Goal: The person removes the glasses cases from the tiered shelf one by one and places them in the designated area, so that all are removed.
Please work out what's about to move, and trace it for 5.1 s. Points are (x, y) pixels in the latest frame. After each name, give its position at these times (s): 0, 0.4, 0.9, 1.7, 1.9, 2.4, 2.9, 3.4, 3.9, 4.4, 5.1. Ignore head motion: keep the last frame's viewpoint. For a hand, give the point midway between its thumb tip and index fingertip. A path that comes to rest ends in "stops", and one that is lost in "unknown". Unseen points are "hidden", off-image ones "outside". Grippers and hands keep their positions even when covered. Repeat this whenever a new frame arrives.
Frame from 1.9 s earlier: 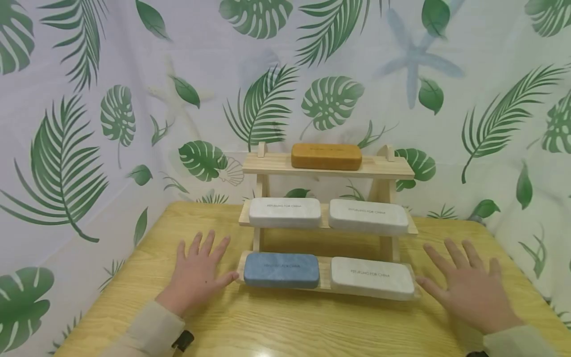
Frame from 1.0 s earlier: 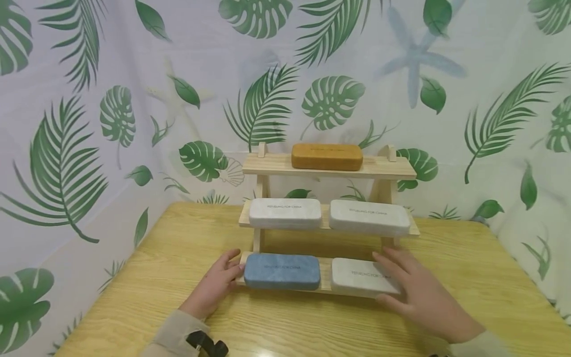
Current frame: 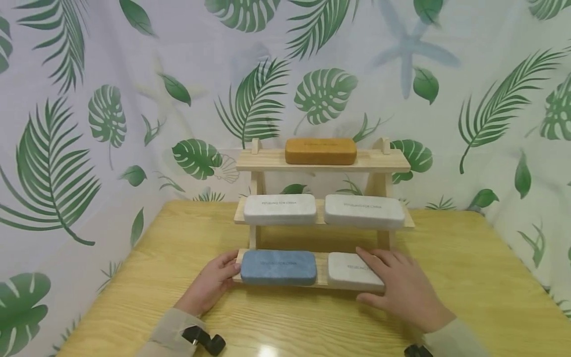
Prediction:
white glasses case: (368, 273) (369, 276) (368, 276) (399, 276) (411, 273) (433, 267) (443, 251) (439, 233) (431, 222) (424, 222) (421, 227)
right hand: (357, 265) (359, 268) (360, 268) (388, 267) (399, 265) (423, 259) (434, 245) (431, 227) (422, 218) (419, 219) (418, 221)

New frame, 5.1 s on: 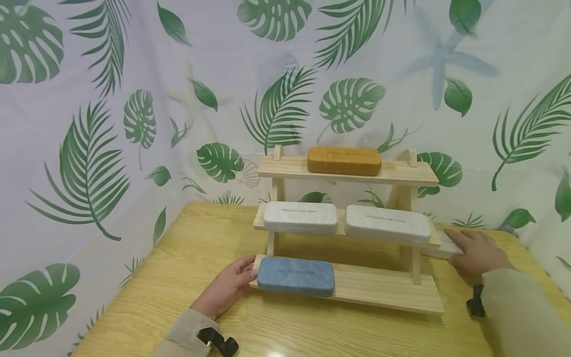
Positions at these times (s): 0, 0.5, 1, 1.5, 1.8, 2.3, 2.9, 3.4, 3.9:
right hand: (442, 237) (439, 234) (446, 230) (437, 234) (409, 245) (353, 267) (315, 269) (300, 266) (299, 269)

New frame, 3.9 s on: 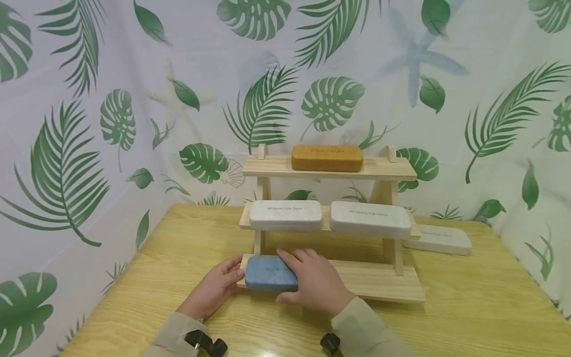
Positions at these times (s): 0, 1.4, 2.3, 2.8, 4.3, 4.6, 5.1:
blue glasses case: (283, 273) (315, 289) (376, 280) (419, 278) (448, 257) (445, 256) (443, 254)
right hand: (286, 266) (316, 281) (368, 272) (409, 270) (436, 251) (433, 250) (431, 248)

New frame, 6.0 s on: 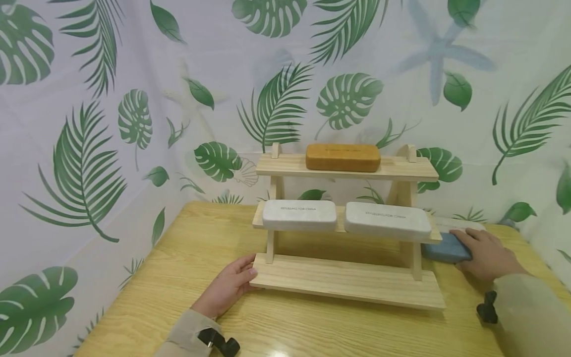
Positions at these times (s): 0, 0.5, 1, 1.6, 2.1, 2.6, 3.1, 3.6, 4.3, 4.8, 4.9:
right hand: (448, 242) (446, 240) (448, 238) (447, 235) (438, 231) (432, 228) (422, 225) (400, 215) (380, 216) stops

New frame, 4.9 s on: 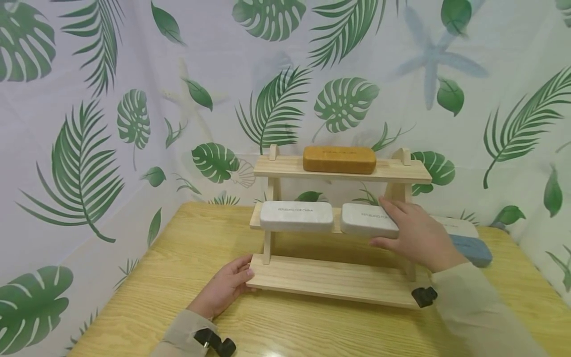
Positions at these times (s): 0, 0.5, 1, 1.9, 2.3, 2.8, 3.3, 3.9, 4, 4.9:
white glasses case: (383, 221) (383, 222) (385, 228) (402, 249) (421, 256) (448, 264) (474, 271) (472, 270) (470, 270) (462, 267)
right hand: (374, 216) (373, 218) (376, 223) (391, 243) (409, 251) (434, 257) (458, 262) (456, 263) (453, 262) (448, 260)

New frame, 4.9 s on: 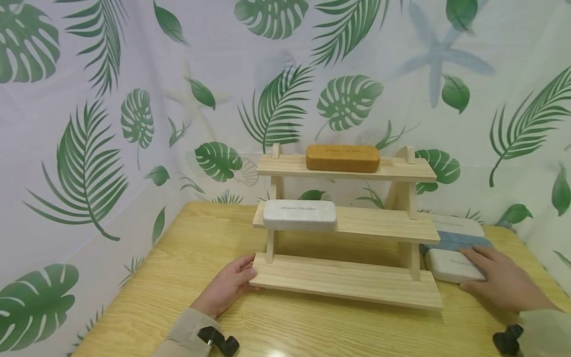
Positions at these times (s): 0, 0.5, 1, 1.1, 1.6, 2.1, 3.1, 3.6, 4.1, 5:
right hand: (452, 259) (452, 261) (450, 259) (450, 258) (451, 250) (441, 241) (412, 232) (387, 229) (357, 223) (322, 213)

